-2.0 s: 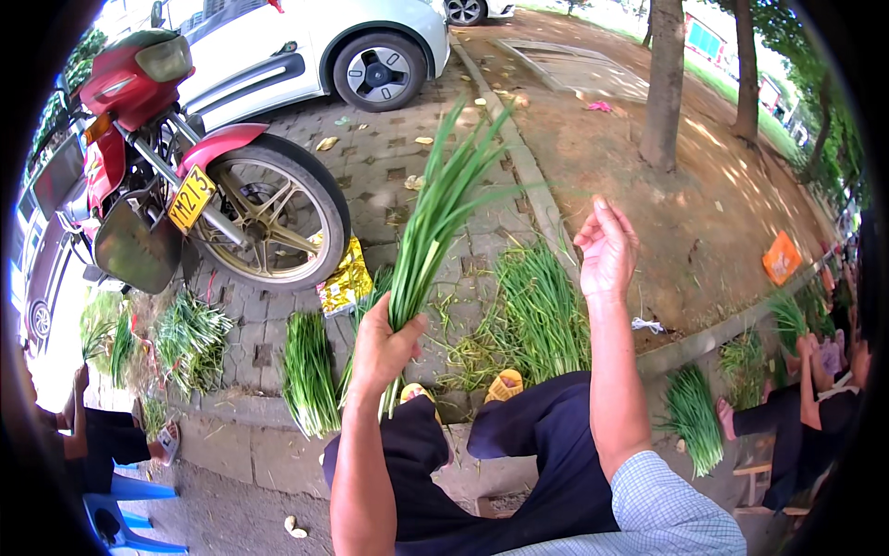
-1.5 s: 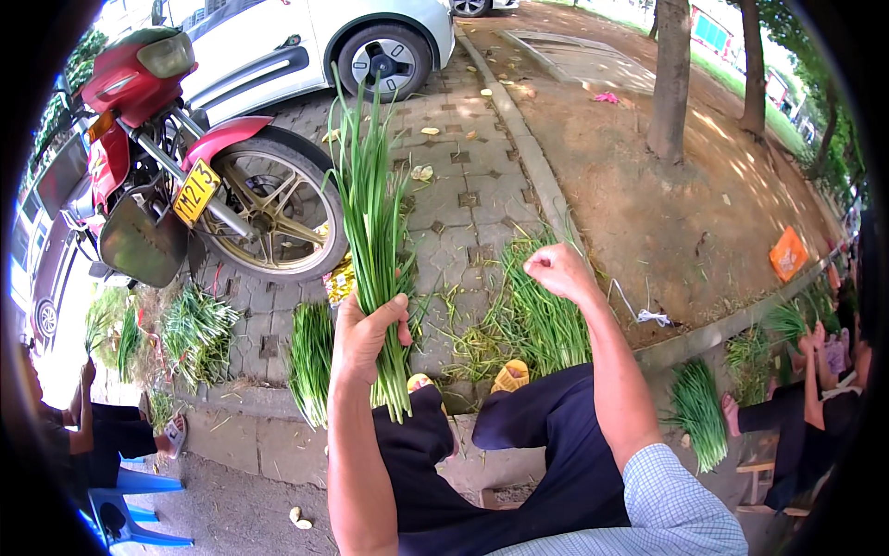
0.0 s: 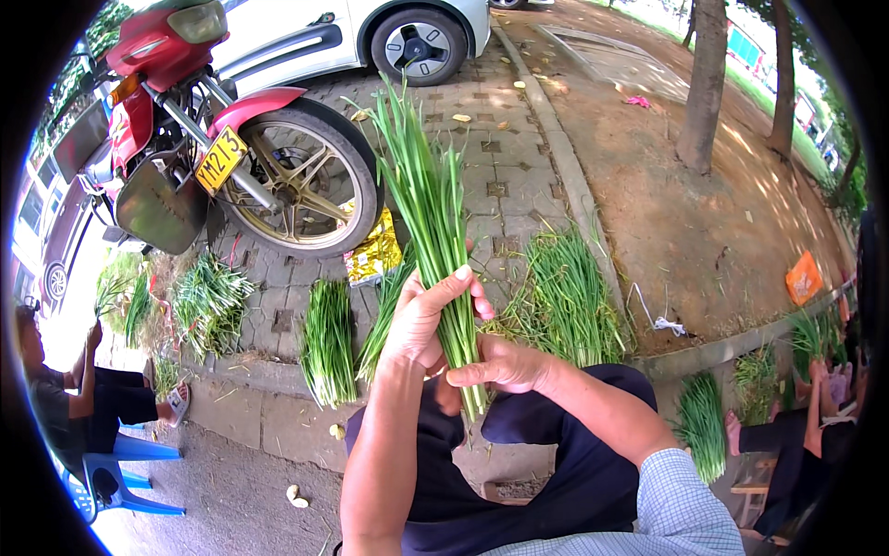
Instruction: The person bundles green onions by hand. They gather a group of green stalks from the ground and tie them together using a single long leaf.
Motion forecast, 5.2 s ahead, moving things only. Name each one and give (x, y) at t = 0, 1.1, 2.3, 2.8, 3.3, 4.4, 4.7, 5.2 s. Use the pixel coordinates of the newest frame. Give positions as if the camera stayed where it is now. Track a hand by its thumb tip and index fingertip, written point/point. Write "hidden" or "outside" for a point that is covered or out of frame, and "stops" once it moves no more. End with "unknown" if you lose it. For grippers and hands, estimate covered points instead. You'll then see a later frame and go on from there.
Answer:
bunch of green onions: (439, 250) (435, 257) (529, 274) (501, 263) (494, 262) (486, 266) (478, 265) (459, 253)
left hand: (469, 268)/(468, 243) (440, 285)/(470, 250) (525, 316)/(525, 321) (502, 298)/(510, 303) (487, 296)/(500, 302) (502, 308)/(497, 301) (492, 301)/(490, 294) (476, 289)/(475, 286)
right hand: (450, 371)/(444, 379) (499, 297)/(475, 325) (555, 226)/(544, 248) (545, 260)/(540, 276) (582, 219)/(576, 234) (531, 259)/(526, 266) (571, 226)/(563, 231) (582, 223)/(577, 224)

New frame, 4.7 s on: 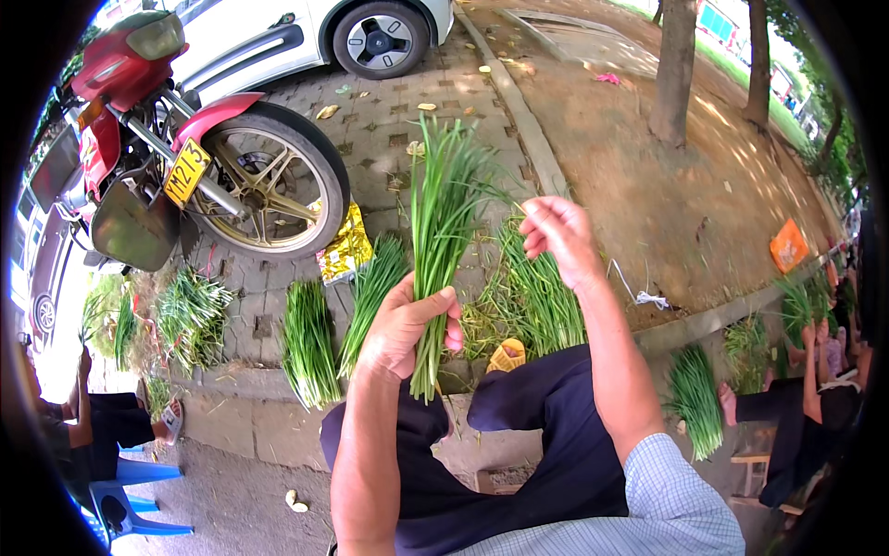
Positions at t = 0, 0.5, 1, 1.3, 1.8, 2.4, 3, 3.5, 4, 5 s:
bunch of green onions: (438, 253) (417, 243) (407, 243) (397, 238) (353, 253) (379, 309) (380, 308) (383, 302) hidden hidden
left hand: (453, 289)/(451, 282) (435, 278)/(434, 275) (429, 271)/(431, 263) (423, 270)/(427, 264) (355, 280)/(352, 274) (367, 346)/(365, 342) (380, 359)/(364, 345) (380, 334)/(364, 325) (438, 278)/(422, 243) (458, 328)/(440, 301)
right hand: (532, 205)/(525, 211) (545, 201)/(541, 203) (447, 328)/(455, 338) (432, 341)/(434, 349) (442, 320)/(435, 323) (467, 327)/(461, 331) (476, 332)/(468, 329) (508, 268)/(512, 258) (516, 282)/(522, 275) (533, 343)/(551, 335)

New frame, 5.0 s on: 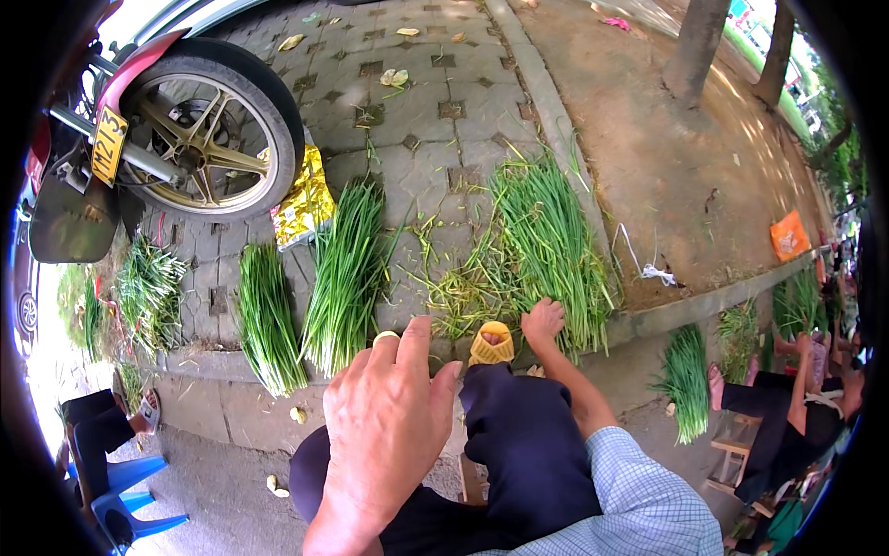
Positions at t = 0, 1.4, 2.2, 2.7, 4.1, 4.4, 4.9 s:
right hand: (525, 314)/(546, 306) (518, 319)/(540, 316) (514, 313)/(528, 309) (515, 315)/(537, 308) (510, 311)/(534, 305) stops

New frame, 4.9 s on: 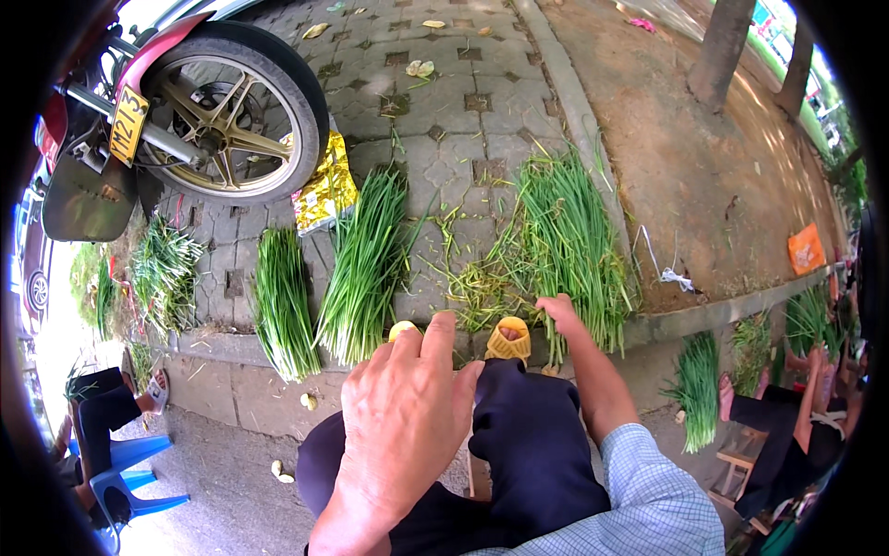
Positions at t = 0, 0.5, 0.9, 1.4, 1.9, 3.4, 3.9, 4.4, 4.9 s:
bunch of green onions with yellowed leaves: (558, 257) (591, 258) (619, 248) (637, 221) (632, 217) (417, 164) (473, 126) (464, 149) (456, 175)
left hand: (469, 371)/(443, 321) (484, 358)/(453, 315) (499, 339)/(467, 297) (602, 253)/(569, 267) (563, 175)/(657, 210) (516, 227)/(487, 170) (536, 233)/(523, 216) (508, 254)/(495, 221) (489, 277)/(473, 239)
right hand: (537, 302)/(545, 303) (603, 284)/(606, 285) (633, 278)/(637, 276) (648, 248)/(648, 246) (642, 282)/(632, 273) (550, 285)/(476, 326) (577, 233)/(575, 197) (556, 185)/(547, 166) (639, 172)/(612, 170)

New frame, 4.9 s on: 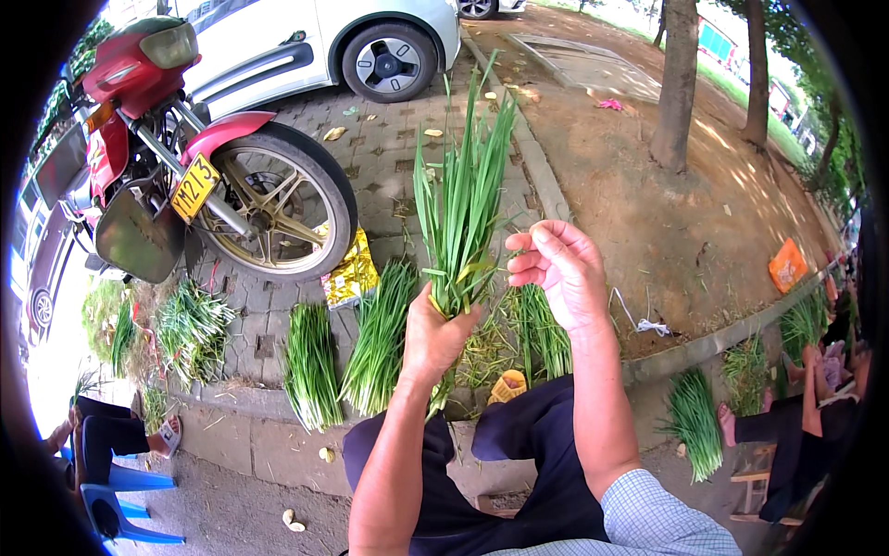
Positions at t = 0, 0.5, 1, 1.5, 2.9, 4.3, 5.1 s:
bunch of green onions with yellowed leaves: (456, 250) (428, 255) (434, 250) (436, 261) (409, 263) (421, 267) (424, 265)
left hand: (477, 308)/(467, 287) (459, 302)/(451, 291) (456, 308)/(443, 285) (451, 314)/(436, 297) (432, 308)/(421, 293) (443, 308)/(431, 292) (446, 304)/(435, 285)
right hand: (542, 232)/(530, 234) (505, 298)/(501, 291) (468, 286)/(468, 256) (474, 271)/(472, 265) (515, 294)/(518, 293) (595, 229)/(574, 237) (441, 320)/(451, 287)

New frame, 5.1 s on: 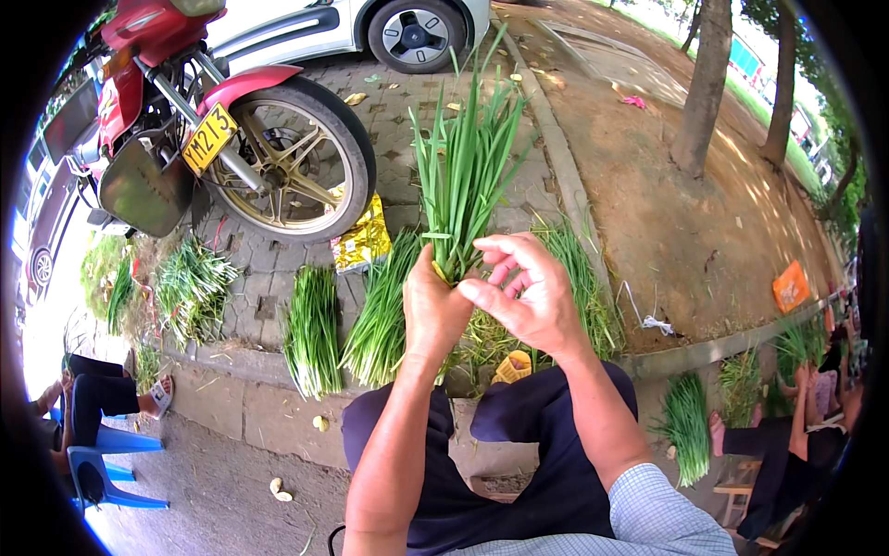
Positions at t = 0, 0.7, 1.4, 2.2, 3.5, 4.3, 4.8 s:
bunch of green onions with yellowed leaves: (453, 229) (462, 231) (456, 226) (465, 230) (448, 221) (474, 220) (460, 219)
long yellowish onion leaf: hidden hidden hidden hidden hidden (487, 264) (538, 255)
left hand: (472, 271)/(462, 251) (475, 273)/(455, 257) (480, 273)/(452, 257) (479, 275)/(455, 257) (468, 258)/(450, 246) (491, 267)/(474, 254) (478, 262)/(461, 250)
right hand: (472, 285)/(484, 253) (550, 222)/(541, 223) (463, 292)/(476, 277) (496, 258)/(497, 261) (510, 281)/(508, 273) (513, 233)/(504, 243) (600, 207)/(582, 212)

